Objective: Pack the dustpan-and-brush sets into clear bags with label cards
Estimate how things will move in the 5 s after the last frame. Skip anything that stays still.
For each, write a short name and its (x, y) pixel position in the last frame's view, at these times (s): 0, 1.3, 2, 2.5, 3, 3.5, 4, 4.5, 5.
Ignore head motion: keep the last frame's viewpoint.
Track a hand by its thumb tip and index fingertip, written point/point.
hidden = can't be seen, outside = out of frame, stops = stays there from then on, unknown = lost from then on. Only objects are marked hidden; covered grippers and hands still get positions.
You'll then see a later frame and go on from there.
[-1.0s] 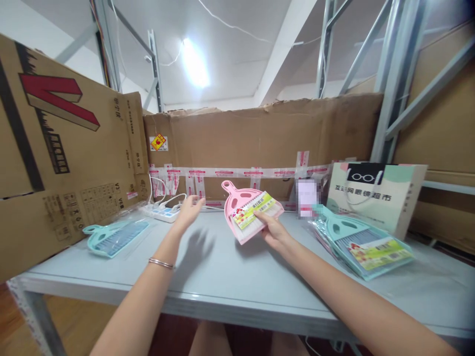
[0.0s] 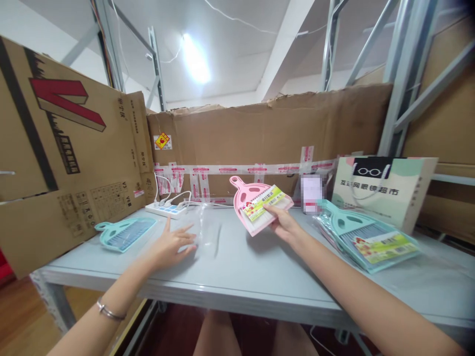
pink dustpan: (260, 208) (249, 222) (250, 221) (251, 212) (233, 222) (239, 231) (234, 222) (235, 218) (231, 210)
pink hand brush: (250, 195) (241, 212) (240, 210) (242, 202) (228, 209) (235, 221) (230, 215) (232, 210) (229, 200)
colorful label card: (262, 204) (253, 217) (255, 216) (256, 210) (236, 220) (239, 230) (235, 223) (236, 218) (231, 213)
clear plastic bag: (199, 232) (213, 212) (228, 208) (239, 201) (227, 213) (237, 228) (233, 221) (234, 216) (231, 209)
left hand: (193, 247)/(197, 248) (222, 222)/(226, 226) (237, 226)/(242, 228) unknown
right hand: (262, 207)/(265, 200) (255, 219)/(253, 213) (254, 218)/(254, 212) (257, 213)/(260, 208) (255, 216)/(256, 216) (251, 224)/(249, 225) (255, 230)/(252, 224) (255, 221)/(254, 216) (245, 231)/(248, 201)

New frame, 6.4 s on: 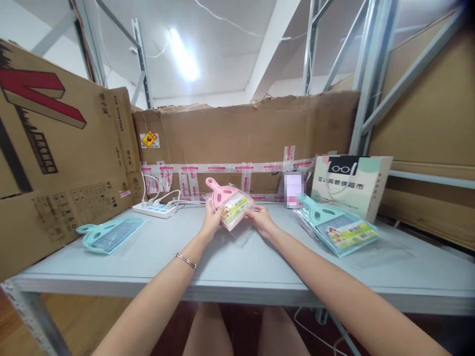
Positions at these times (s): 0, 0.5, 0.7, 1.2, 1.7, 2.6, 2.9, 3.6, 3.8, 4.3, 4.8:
pink dustpan: (231, 205) (230, 209) (243, 206) (241, 202) (224, 206) (195, 208) (188, 218) (198, 213) stops
pink hand brush: (223, 196) (222, 202) (235, 201) (234, 195) (219, 199) (220, 206) (222, 224) (226, 221) stops
colorful label card: (235, 210) (240, 215) (251, 210) (250, 207) (263, 238) stops
clear plastic bag: (232, 208) (211, 194) (191, 198) (135, 210) stops
teal dustpan: (341, 227) (341, 227) (341, 227) (341, 227) (341, 227) (341, 227) (341, 227) (341, 227) (333, 227) (263, 207) (237, 197)
teal hand brush: (327, 216) (327, 216) (327, 216) (327, 216) (327, 216) (327, 216) (327, 216) (327, 216) (322, 214) (256, 197) (228, 189)
colorful label card: (353, 234) (353, 234) (353, 234) (353, 234) (353, 234) (353, 234) (353, 234) (353, 234) (346, 237) (270, 213) (246, 201)
clear plastic bag: (346, 231) (346, 231) (346, 231) (346, 231) (346, 231) (346, 231) (346, 231) (346, 231) (338, 233) (267, 214) (240, 202)
left hand: (226, 205)/(218, 199) (189, 193)/(190, 196) unknown
right hand: (242, 211)/(248, 207) (248, 212)/(256, 205) (257, 211)/(265, 205) (254, 212)/(262, 205) (247, 205)/(250, 198) (228, 215)/(224, 216) (232, 226)/(223, 227) (352, 217)/(356, 217) (350, 215)/(349, 216) (279, 191)/(278, 191) (253, 200)/(253, 202)

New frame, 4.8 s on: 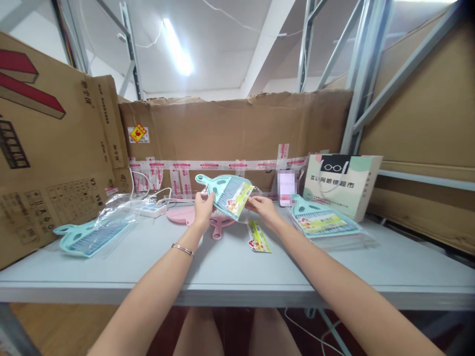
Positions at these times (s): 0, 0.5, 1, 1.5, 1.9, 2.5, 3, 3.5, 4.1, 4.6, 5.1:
teal dustpan: (229, 195) (249, 194) (275, 172) (231, 192) (220, 197) (192, 196) (189, 209) (191, 214) stops
teal hand brush: (220, 187) (242, 190) (268, 166) (225, 187) (217, 187) (218, 198) (219, 213) stops
colorful label card: (238, 199) (255, 199) (231, 229) (231, 229) (231, 229) (231, 229) (229, 229) (258, 220) stops
clear plastic bag: (232, 200) (206, 188) (126, 200) (120, 204) stops
teal dustpan: (324, 220) (324, 220) (324, 220) (324, 220) (324, 220) (324, 220) (324, 220) (324, 220) (312, 217) (257, 203) (222, 199)
teal hand brush: (311, 210) (311, 210) (311, 210) (311, 210) (311, 210) (311, 210) (311, 210) (307, 208) (304, 206) (250, 192) (213, 190)
colorful label card: (325, 222) (325, 222) (325, 222) (325, 222) (325, 222) (325, 222) (325, 222) (321, 224) (318, 225) (262, 211) (223, 202)
clear plastic bag: (332, 228) (332, 228) (332, 228) (332, 228) (332, 228) (332, 228) (332, 228) (332, 228) (317, 224) (264, 215) (225, 206)
left hand: (213, 192)/(206, 196) (188, 185)/(190, 192) (123, 202)/(86, 201) (215, 183)/(217, 175) (213, 188)/(215, 178) (191, 197)/(190, 195) (186, 220)/(191, 220) (186, 217)/(193, 216) (191, 206)/(196, 207) (223, 200)/(221, 194) (208, 195)/(202, 196)
right hand: (245, 198)/(246, 200) (260, 196)/(264, 197) (282, 180)/(286, 182) (245, 197)/(244, 195) (220, 198)/(219, 186) (227, 211)/(223, 210) (235, 237)/(230, 235) unknown

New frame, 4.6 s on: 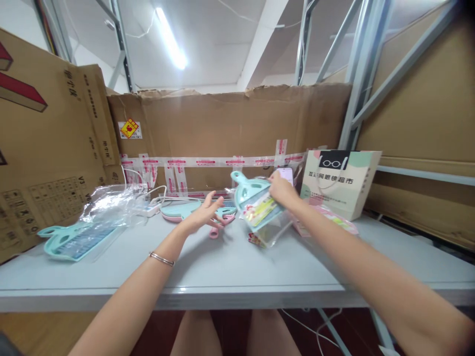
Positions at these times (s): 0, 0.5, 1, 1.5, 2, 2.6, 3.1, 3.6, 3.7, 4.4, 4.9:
teal dustpan: (257, 202) (219, 198) (235, 201) (280, 178) (235, 196) (192, 187) (183, 203) (187, 206) stops
teal hand brush: (249, 190) (209, 188) (226, 194) (271, 173) (226, 189) (217, 188) (214, 211) (213, 211) (212, 211) (223, 211) (223, 211)
colorful label card: (261, 210) (222, 201) (245, 207) (272, 232) stops
clear plastic bag: (263, 214) (223, 205) (212, 189) (114, 204) (114, 210) stops
pink dustpan: (332, 222) (332, 222) (332, 222) (332, 222) (332, 222) (332, 222) (332, 222) (332, 222) (332, 222) (332, 222) (303, 212)
pink hand brush: hidden (308, 211) (308, 211) (308, 211) (308, 211) (308, 211) (308, 211) (308, 211) (308, 211) (308, 211) (299, 202)
colorful label card: hidden (324, 226) (324, 226) (324, 226) (324, 226) (324, 226) (324, 226) (324, 226) (324, 226) (324, 226) (309, 215)
clear plastic bag: (336, 227) (336, 227) (336, 227) (336, 227) (336, 227) (336, 227) (336, 227) (336, 227) (336, 227) (336, 227) (308, 220)
left hand: (221, 198)/(218, 193) (204, 194)/(199, 195) (194, 189)/(192, 196) (142, 204)/(111, 199) (206, 195)/(208, 185) (191, 186)/(187, 181) (186, 202)/(183, 198) (185, 214)/(184, 209) (188, 217)/(186, 210) (190, 193)/(193, 192) (193, 193)/(197, 192)
right hand: (272, 186)/(270, 180) (238, 197)/(239, 199) (249, 200)/(250, 194) (287, 184)/(283, 178) (249, 192)/(250, 187) (217, 189)/(216, 185) (222, 209)/(218, 210) (227, 215)/(223, 216) (226, 216)/(219, 215) unknown

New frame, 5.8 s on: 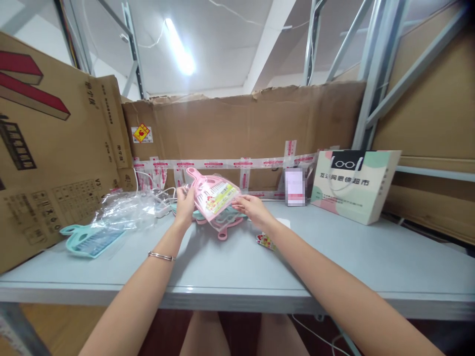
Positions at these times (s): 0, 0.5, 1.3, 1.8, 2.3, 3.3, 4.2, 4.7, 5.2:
pink dustpan: (214, 195) (221, 200) (274, 193) (264, 192) (243, 201) (191, 184) (209, 212) (209, 224) (212, 223)
pink hand brush: (206, 184) (213, 192) (268, 188) (256, 184) (236, 195) (251, 188) (245, 201) (220, 213) (220, 212)
colorful label card: (219, 198) (232, 200) (277, 196) (278, 191) (253, 199) (261, 218) stops
clear plastic bag: (219, 205) (212, 186) (134, 201) (134, 207) stops
left hand: (195, 186)/(190, 191) (195, 183)/(194, 194) (151, 196)/(128, 186) (210, 191)/(209, 181) (229, 192)/(223, 189) (183, 178)/(167, 166) (198, 181)/(203, 175) (219, 195)/(222, 187) (221, 196)/(223, 186)
right hand: (234, 199)/(235, 199) (234, 199)/(235, 199) (279, 184)/(278, 182) (279, 188)/(282, 186) (261, 187)/(257, 184) (248, 191)/(250, 188) (246, 194)/(251, 193) (224, 211)/(228, 209) (224, 207)/(230, 205)

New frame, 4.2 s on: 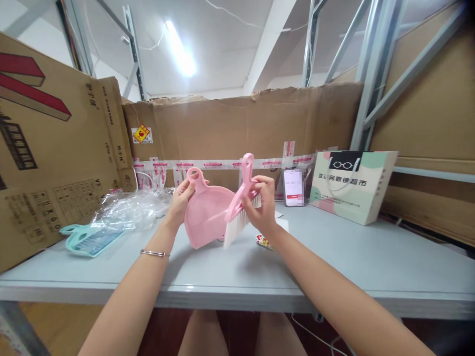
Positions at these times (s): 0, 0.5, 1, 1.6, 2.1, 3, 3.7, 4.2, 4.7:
pink dustpan: (207, 213) (206, 224) (210, 223) (220, 219) (226, 221) (228, 222) (219, 219) stops
pink hand brush: (241, 201) (218, 213) (218, 212) (221, 210) (226, 210) (228, 211) (217, 209) stops
colorful label card: (259, 218) (259, 218) (259, 218) (259, 218) (259, 218) (259, 218) (259, 218) (280, 223) (284, 194)
left hand: (196, 181)/(201, 176) (217, 196)/(220, 187) (219, 197)/(221, 187) (218, 198)/(219, 195) (222, 199)/(220, 196) (225, 199)/(221, 202) (212, 199)/(212, 198) stops
right hand: (243, 195)/(248, 193) (222, 211)/(226, 209) (222, 208)/(228, 205) (225, 202)/(224, 201) (224, 194)/(220, 197) (227, 192)/(223, 194) (264, 222)/(266, 212) (278, 228)/(282, 221) (286, 188)/(289, 183)

